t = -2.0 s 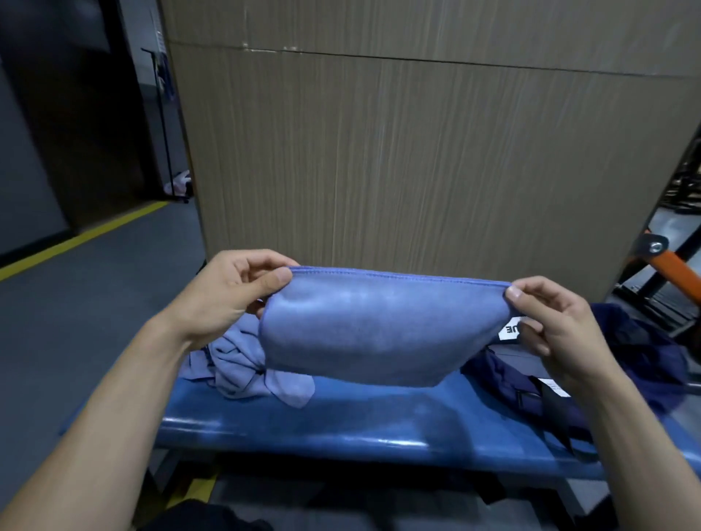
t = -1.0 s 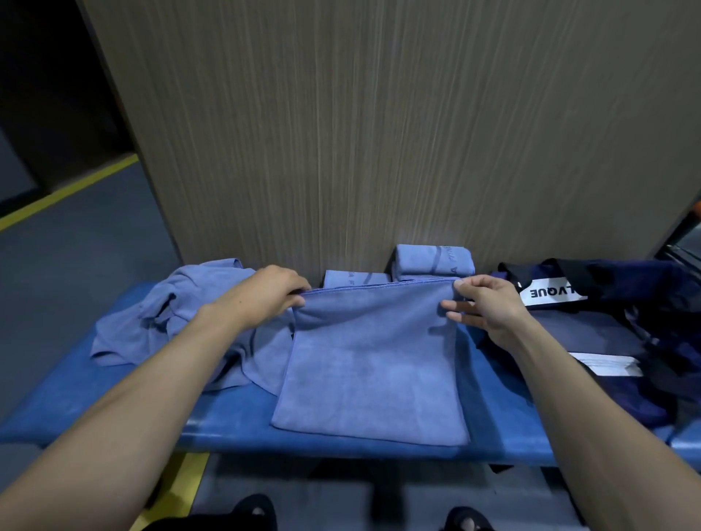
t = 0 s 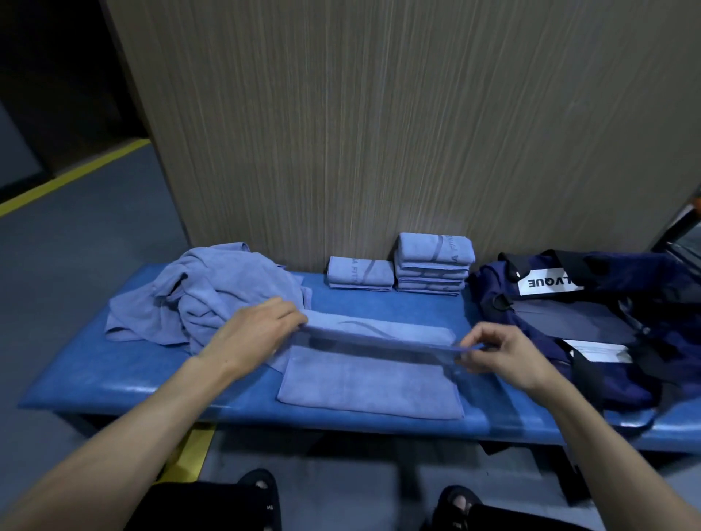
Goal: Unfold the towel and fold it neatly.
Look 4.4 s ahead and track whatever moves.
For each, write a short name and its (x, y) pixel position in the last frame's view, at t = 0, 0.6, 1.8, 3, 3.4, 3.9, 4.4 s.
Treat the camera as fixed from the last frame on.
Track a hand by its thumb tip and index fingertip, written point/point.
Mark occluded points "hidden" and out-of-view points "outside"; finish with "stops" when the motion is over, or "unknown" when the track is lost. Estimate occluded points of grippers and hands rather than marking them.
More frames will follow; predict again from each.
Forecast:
blue Yoga Fitness towel: (372, 365) (374, 370) (371, 378) (370, 381) (368, 377) (389, 353) (363, 368)
left hand: (281, 335)/(298, 328) (281, 383)/(281, 386) (281, 412)/(277, 404) (271, 402)/(277, 397) (272, 395)/(277, 390) (299, 294)/(312, 294) (285, 319)/(297, 319)
right hand: (466, 360)/(467, 357) (469, 402)/(460, 396) (467, 436)/(464, 423) (450, 462)/(458, 436) (457, 432)/(453, 422) (478, 317)/(471, 319) (425, 351)/(443, 330)

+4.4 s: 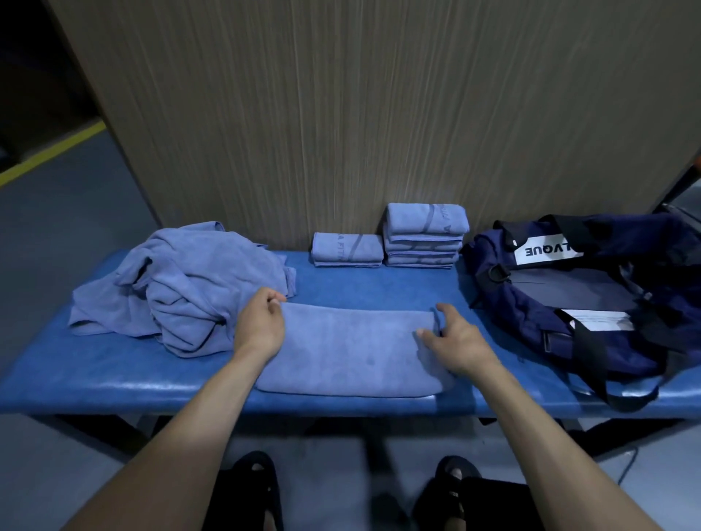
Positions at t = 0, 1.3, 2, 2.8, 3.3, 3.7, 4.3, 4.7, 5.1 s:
blue Yoga Fitness towel: (353, 350) (355, 331) (328, 324) (336, 333) stops
left hand: (267, 303)/(279, 302) (285, 353)/(286, 346) (303, 393)/(293, 366) (295, 405)/(303, 386) (301, 403)/(306, 393) (301, 375)/(289, 384) (305, 343)/(287, 372) (303, 341)/(288, 369) (304, 343)/(289, 351)
right hand: (417, 330)/(436, 306) (389, 249)/(396, 253) (324, 386)/(327, 344) (368, 400)/(350, 368) (399, 396)/(376, 375) (392, 375)/(402, 395) (389, 352)/(395, 371) (380, 340)/(396, 365) (380, 339)/(396, 362)

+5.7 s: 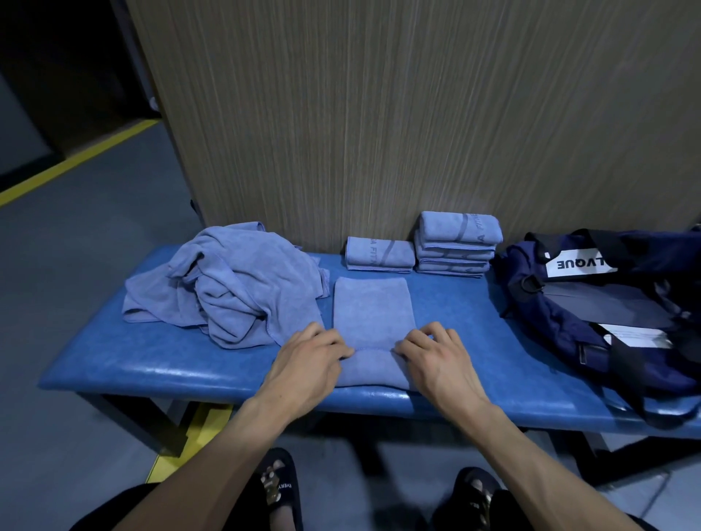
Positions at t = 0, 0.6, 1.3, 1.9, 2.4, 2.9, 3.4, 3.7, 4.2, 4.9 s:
blue Yoga Fitness towel: (373, 331) (374, 330) (379, 341) (376, 342) (378, 345) (375, 345) (376, 343) (384, 354) (389, 354) (383, 349)
left hand: (336, 358)/(351, 354) (343, 359)/(345, 352) (353, 349)/(328, 370) (350, 336)/(324, 367) (349, 345)/(345, 331) (364, 385)/(359, 352) (358, 368)/(357, 344) (361, 386)/(357, 343) (354, 338)/(335, 362) (353, 331)/(358, 327)
right hand: (414, 358)/(405, 354) (419, 385)/(403, 357) (428, 358)/(431, 365) (420, 339)/(420, 341) (418, 344)/(422, 342) (417, 349)/(418, 335) (411, 388)/(406, 350) (426, 384)/(413, 358) (427, 348)/(444, 362) (417, 328)/(414, 329)

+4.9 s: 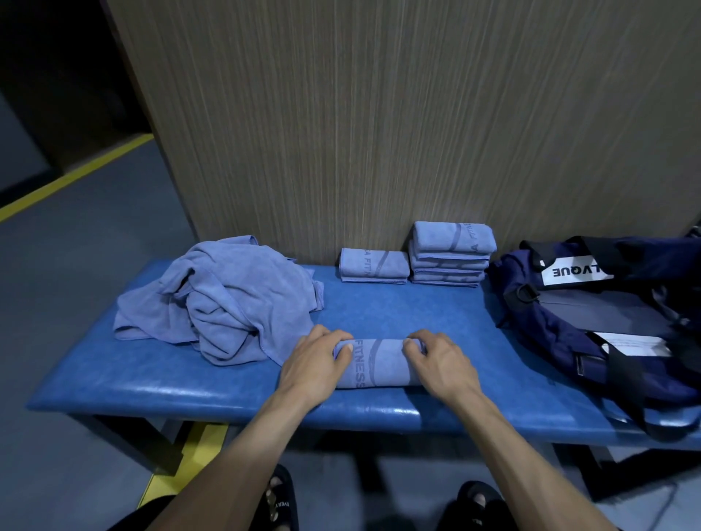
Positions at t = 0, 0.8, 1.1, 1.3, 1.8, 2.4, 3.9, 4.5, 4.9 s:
blue Yoga Fitness towel: (378, 362) (384, 380) (386, 380) (389, 378) (394, 365) (381, 307) (366, 252) (356, 261) (370, 243)
left hand: (346, 345)/(352, 341) (360, 345)/(344, 354) (368, 344)/(362, 344) (382, 346)/(373, 335) (385, 321)/(381, 313) (369, 276)/(364, 268) (336, 250)/(341, 239) (343, 243)/(336, 244) (358, 249)/(360, 257)
right hand: (411, 340)/(409, 342) (404, 378)/(412, 373) (408, 377)/(413, 377) (409, 381)/(411, 379) (386, 361)/(378, 355) (398, 293)/(390, 309) (385, 274)/(384, 247) (378, 292)/(374, 265) (356, 259)/(363, 260)

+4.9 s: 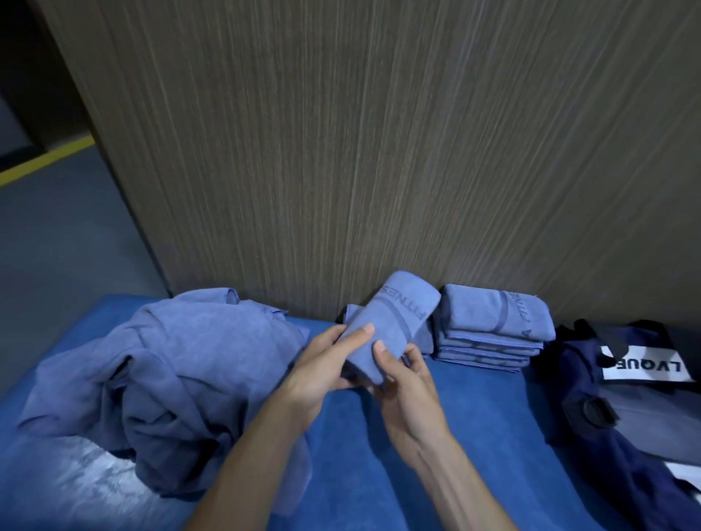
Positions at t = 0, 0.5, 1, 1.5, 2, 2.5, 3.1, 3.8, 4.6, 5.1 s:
blue Yoga Fitness towel: (390, 321) (385, 329) (361, 289) (370, 307) (379, 287) (382, 310) (393, 313) stops
left hand: (373, 330)/(373, 335) (363, 357)/(364, 344) (331, 331)/(339, 316) (335, 338)/(342, 313) (352, 314)/(353, 313) (348, 315)/(341, 313) (350, 337)/(364, 310) (349, 351)/(369, 299) (334, 352)/(350, 307) (299, 386)/(323, 345)
right hand: (370, 347)/(378, 342) (402, 327)/(398, 329) (378, 310)/(374, 286) (397, 333)/(375, 312) (389, 286)/(402, 293) (384, 320)/(380, 315) (392, 322)/(392, 331) (393, 322)/(388, 332) (369, 352)/(377, 308) (333, 366)/(338, 333)

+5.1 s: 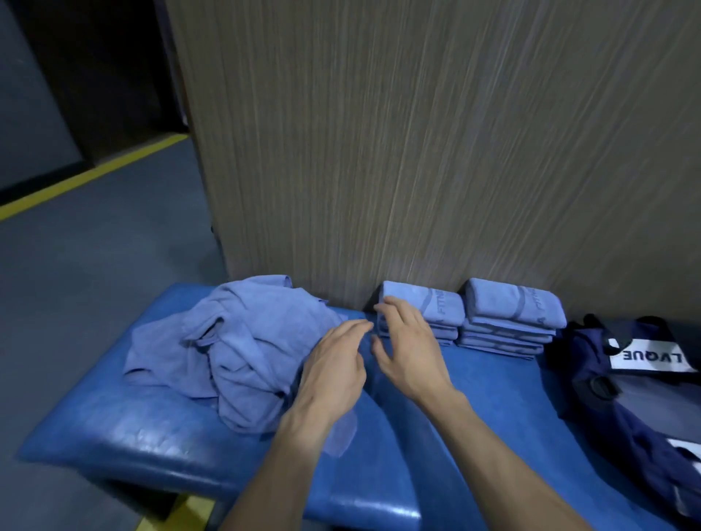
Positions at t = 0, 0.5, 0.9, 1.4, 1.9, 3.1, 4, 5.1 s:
blue Yoga Fitness towel: (268, 339) (268, 339) (265, 331) (398, 386) (522, 481) (471, 524) (442, 476) (613, 434)
left hand: (348, 352)/(368, 321) (232, 356)/(242, 346) (235, 365)/(238, 361) (286, 333)/(245, 327) (491, 458)/(488, 407) (517, 461)/(509, 419) (358, 360)/(367, 363) outside
right hand: (376, 337)/(379, 313) (258, 399)/(273, 386) (274, 364)/(279, 377) (475, 260)/(473, 265) (542, 363)/(535, 366) (505, 425)/(502, 428) (556, 503)/(559, 507) unknown

